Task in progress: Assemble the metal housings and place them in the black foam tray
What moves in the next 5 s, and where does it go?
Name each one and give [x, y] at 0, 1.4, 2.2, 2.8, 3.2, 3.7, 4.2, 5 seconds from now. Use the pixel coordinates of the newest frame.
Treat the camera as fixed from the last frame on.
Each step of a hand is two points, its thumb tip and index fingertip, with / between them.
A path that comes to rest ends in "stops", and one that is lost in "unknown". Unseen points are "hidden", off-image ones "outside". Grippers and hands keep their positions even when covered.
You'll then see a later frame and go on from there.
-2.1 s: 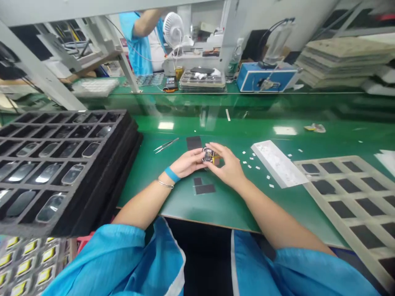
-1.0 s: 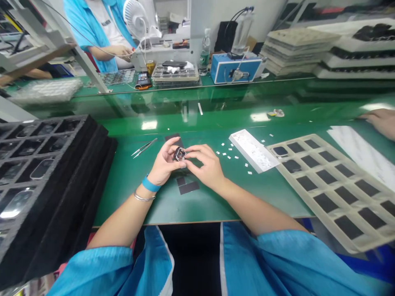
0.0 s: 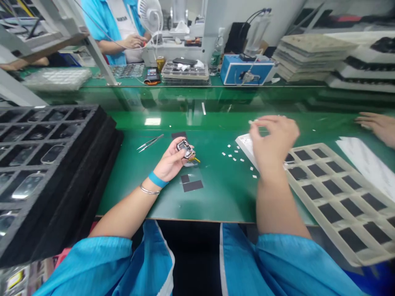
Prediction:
dark metal watch housing: [186, 150] [192, 161] [175, 159] [178, 167] [185, 161] [186, 164] [186, 160] [189, 158]
left hand: [187, 151]/[184, 140] [195, 161]/[198, 152] [181, 157]/[183, 156] [183, 166]/[186, 164] [188, 157]/[188, 155] [192, 159]/[192, 157] [192, 157]/[192, 154] [187, 156]/[193, 150]
right hand: [254, 125]/[250, 128] [198, 154]/[196, 151] [188, 174]/[188, 175] [188, 178]/[189, 180] [189, 164]/[195, 161] [188, 162]/[194, 156] [190, 159]/[192, 149] [191, 158]/[185, 159]

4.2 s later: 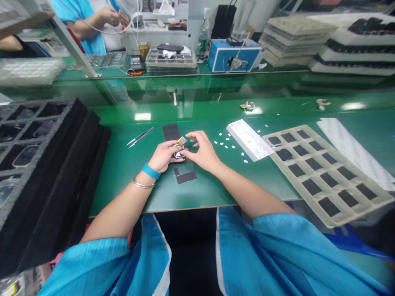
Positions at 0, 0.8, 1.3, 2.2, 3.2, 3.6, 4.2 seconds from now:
dark metal watch housing: [179, 151] [182, 149] [182, 146] [149, 155] hidden hidden hidden
left hand: [184, 148]/[184, 145] [179, 148]/[185, 141] [189, 148]/[187, 141] [157, 164]/[146, 142] unknown
right hand: [182, 151]/[184, 140] [184, 149]/[178, 151] [183, 152]/[180, 137] [191, 141]/[194, 133] unknown

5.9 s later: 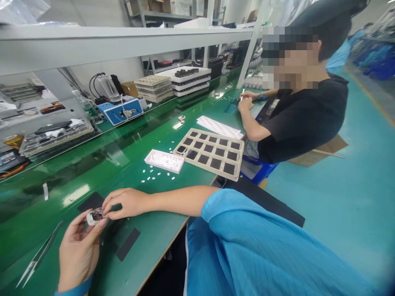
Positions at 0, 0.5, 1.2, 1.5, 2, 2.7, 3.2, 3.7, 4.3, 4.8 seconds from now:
silver metal watch housing: [95, 216] [95, 217] [78, 233] [81, 232] [73, 235] [87, 239] [95, 237] [83, 240] stops
small black adhesive pad: hidden hidden hidden hidden hidden [109, 254] [109, 254] [104, 245] [97, 233] hidden
left hand: [106, 218]/[91, 211] [108, 218]/[93, 210] [98, 227]/[92, 208] [101, 227]/[95, 210] [90, 229]/[86, 214] [104, 227]/[110, 212] [111, 218]/[112, 213] [99, 222]/[97, 220] [99, 222]/[98, 219] [105, 221]/[104, 221]
right hand: [105, 217]/[103, 216] [108, 214]/[108, 217] [105, 213]/[105, 215] [107, 213]/[109, 217] [107, 233]/[106, 220] [100, 218]/[100, 210] [106, 213]/[103, 208] [115, 247]/[116, 246] [98, 231]/[103, 229] [104, 227]/[108, 221]

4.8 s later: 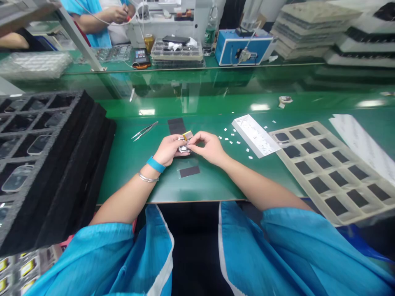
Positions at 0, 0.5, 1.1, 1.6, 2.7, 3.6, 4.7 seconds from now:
silver metal watch housing: [184, 146] [185, 147] [186, 146] [187, 145] [188, 141] [188, 139] [172, 132]
left hand: [188, 142]/[187, 142] [188, 143]/[186, 142] [190, 142]/[189, 140] [194, 147]/[192, 139] [195, 144]/[193, 135] [190, 136]/[192, 130] [181, 137]/[170, 126]
right hand: [188, 146]/[191, 145] [188, 145]/[191, 144] [188, 138]/[190, 133] [191, 135]/[191, 137] [189, 147]/[185, 135] [191, 140]/[190, 126] [198, 134]/[198, 128]

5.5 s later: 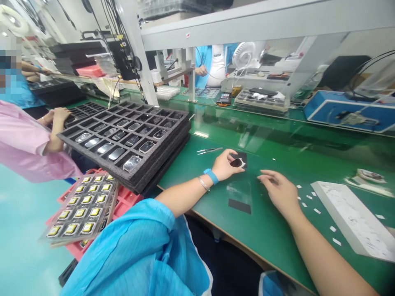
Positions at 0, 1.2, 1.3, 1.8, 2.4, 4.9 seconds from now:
silver metal watch housing: [369, 178] [369, 178] [369, 178] [369, 178] [369, 178] [300, 164]
left hand: [245, 171]/[237, 155] [245, 170]/[237, 154] [245, 170]/[237, 154] [245, 169]/[237, 153] [237, 166]/[237, 150] [235, 199]/[241, 186]
right hand: [261, 176]/[259, 172] [261, 178]/[256, 173] [261, 177]/[256, 172] [259, 177]/[255, 172] [267, 176]/[262, 171] [286, 166]/[301, 155]

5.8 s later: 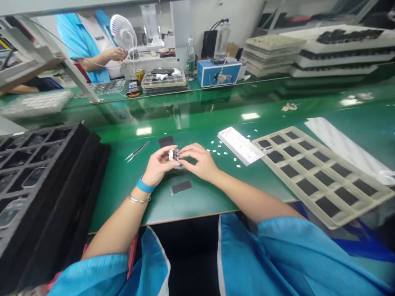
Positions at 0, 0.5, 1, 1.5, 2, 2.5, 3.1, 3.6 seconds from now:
silver metal watch housing: [174, 155] [180, 154] [183, 155] [169, 156] [173, 160] [167, 155] [181, 166] [172, 167]
left hand: [181, 165]/[176, 148] [181, 163]/[170, 148] [181, 160]/[172, 148] [170, 157]/[167, 148] [177, 163]/[169, 148] [170, 156]/[166, 144] [183, 163]/[185, 157] [178, 163]/[179, 160]
right hand: [179, 161]/[179, 160] [179, 160]/[179, 161] [181, 159]/[183, 161] [235, 132]/[227, 132] [183, 156]/[181, 158] [176, 164]/[177, 159] [183, 156]/[179, 151] [189, 170]/[188, 173]

